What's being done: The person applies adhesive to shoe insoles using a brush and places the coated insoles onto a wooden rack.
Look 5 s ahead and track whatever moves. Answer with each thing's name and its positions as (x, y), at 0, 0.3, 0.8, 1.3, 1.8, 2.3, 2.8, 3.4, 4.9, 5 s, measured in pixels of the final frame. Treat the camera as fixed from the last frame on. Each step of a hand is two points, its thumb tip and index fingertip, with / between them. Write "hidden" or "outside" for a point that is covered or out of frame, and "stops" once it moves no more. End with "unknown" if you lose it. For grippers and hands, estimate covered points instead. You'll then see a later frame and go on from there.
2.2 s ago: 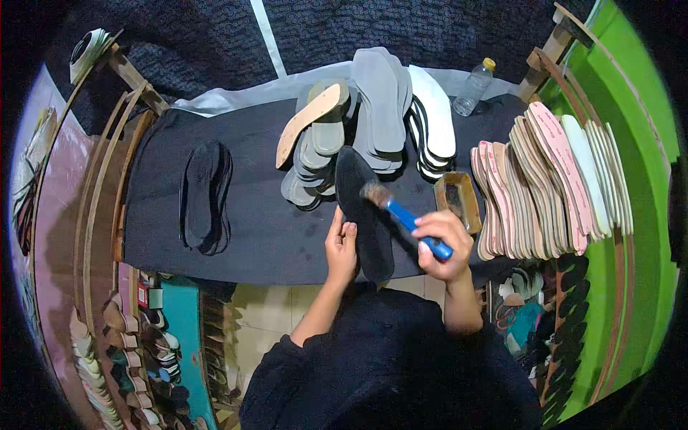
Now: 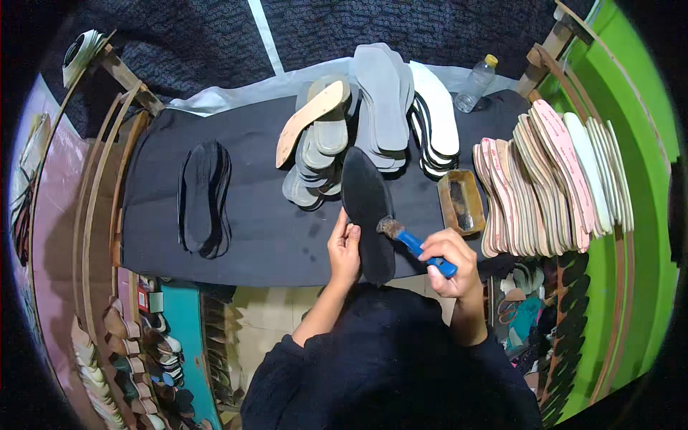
blue-handled glue brush: (414, 246) (401, 197) (401, 201) (392, 206) (400, 184) (397, 181) (394, 179) (389, 197) (392, 199) (397, 184)
right hand: (426, 265)/(425, 253) (413, 228)/(414, 211) (411, 225)/(412, 212) (401, 227)/(401, 214) (403, 209)/(407, 193) (398, 204)/(404, 189) (394, 202)/(400, 186) (388, 232)/(386, 220) (393, 221)/(399, 205) (396, 212)/(402, 196)

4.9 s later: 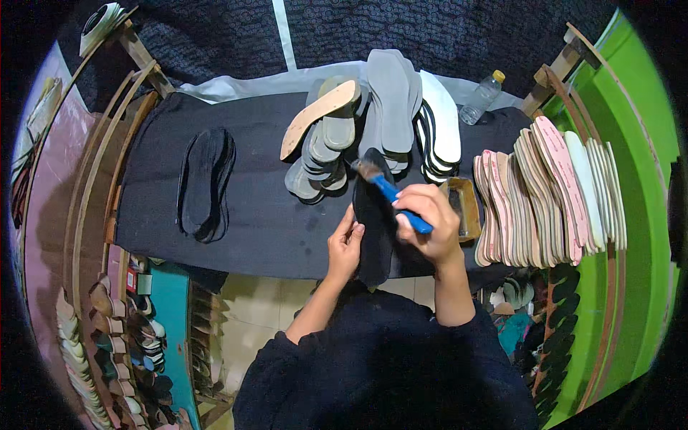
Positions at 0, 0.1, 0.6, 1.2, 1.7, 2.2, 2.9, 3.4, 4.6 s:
blue-handled glue brush: (392, 196) (398, 182) (392, 195) (400, 188) (394, 202) (394, 218) (400, 215) (404, 226) (398, 262)
right hand: (391, 218)/(399, 201) (394, 209)/(402, 193) (390, 218)/(397, 204) (401, 212)/(409, 199) (396, 221)/(403, 208) (401, 227)/(406, 219) (400, 238)/(410, 212) (416, 248)/(413, 235) (413, 283)/(402, 274)

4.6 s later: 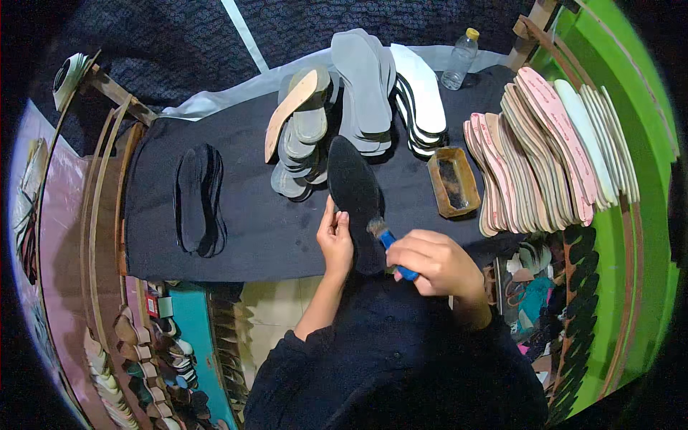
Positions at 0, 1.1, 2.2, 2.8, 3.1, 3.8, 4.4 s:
blue-handled glue brush: (392, 247) (394, 236) (399, 260) (390, 256) (381, 252) (387, 254) (387, 258)
right hand: (412, 268)/(396, 261) (401, 259)/(399, 246) (405, 279)/(403, 269) (402, 279)/(396, 268) (405, 275)/(387, 269) (406, 273)/(395, 268) (410, 274)/(397, 270)

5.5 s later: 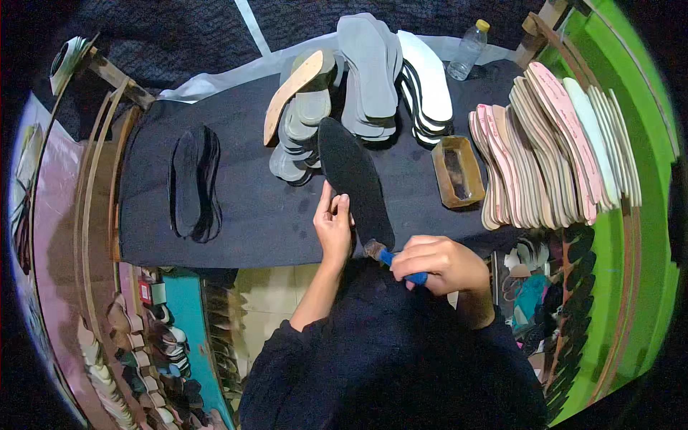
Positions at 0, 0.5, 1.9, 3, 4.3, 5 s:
blue-handled glue brush: (394, 263) (411, 247) (416, 217) (430, 211) (380, 186) (370, 191)
black pointed insole: (356, 187) (357, 187) (355, 188) (367, 192) (371, 194) (373, 190)
left hand: (345, 195)/(327, 178) (346, 196)/(329, 179) (344, 197)/(328, 178) (354, 200)/(338, 179) (359, 203)/(344, 183) (359, 201)/(345, 181)
right hand: (420, 276)/(405, 273) (433, 264)/(417, 257) (422, 244)/(425, 228) (438, 231)/(439, 217) (380, 226)/(383, 205) (375, 226)/(375, 209)

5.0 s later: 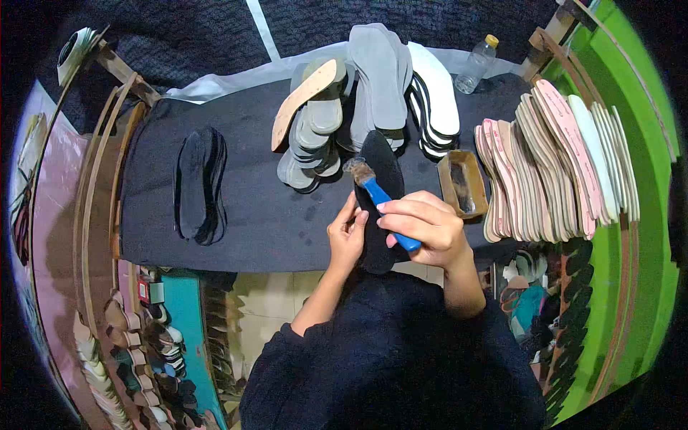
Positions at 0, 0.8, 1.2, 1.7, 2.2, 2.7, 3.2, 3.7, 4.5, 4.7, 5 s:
blue-handled glue brush: (383, 203) (398, 194) (412, 210) (422, 234) (457, 234) (472, 203) stops
black pointed insole: (380, 200) (376, 201) (375, 202) (370, 200) (371, 198) (374, 199) (381, 214) (383, 286) (528, 410) outside outside
left hand: (365, 210)/(352, 190) (366, 211)/(352, 190) (364, 212)/(349, 191) (360, 210)/(344, 189) (358, 207)/(342, 187) (359, 207)/(342, 187) (364, 215)/(350, 192) (363, 277)/(345, 241) (508, 396)/(527, 365) (524, 419)/(547, 394) outside/(569, 420)
right hand: (384, 237)/(385, 221) (399, 224)/(403, 208) (420, 242)/(419, 227) (433, 254)/(429, 240) (464, 255)/(470, 245) (476, 226)/(477, 212) (457, 264)/(467, 250) (362, 331)/(408, 312) (476, 414)/(502, 425) outside outside

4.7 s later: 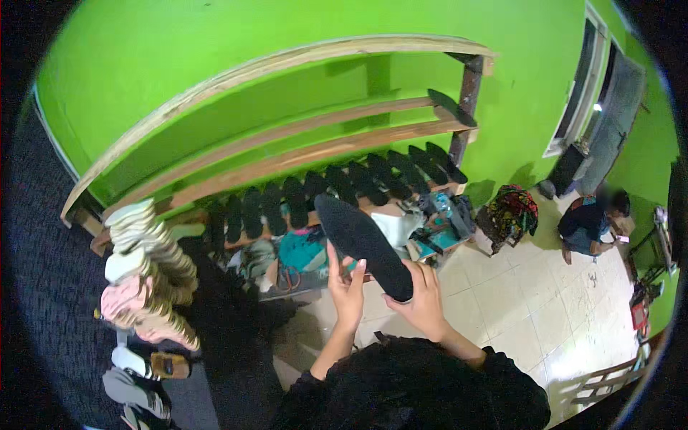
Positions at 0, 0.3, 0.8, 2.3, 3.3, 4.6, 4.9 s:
black pointed insole: (364, 246) (419, 172) (429, 108) (440, 99) hidden hidden hidden
left hand: (360, 262)/(326, 243) (409, 188)/(380, 164) (419, 116)/(404, 111) (381, 224)/(358, 208) outside outside outside
right hand: (388, 296)/(406, 260) (429, 228)/(450, 194) (438, 138)/(453, 118) (413, 170)/(412, 156) outside outside outside

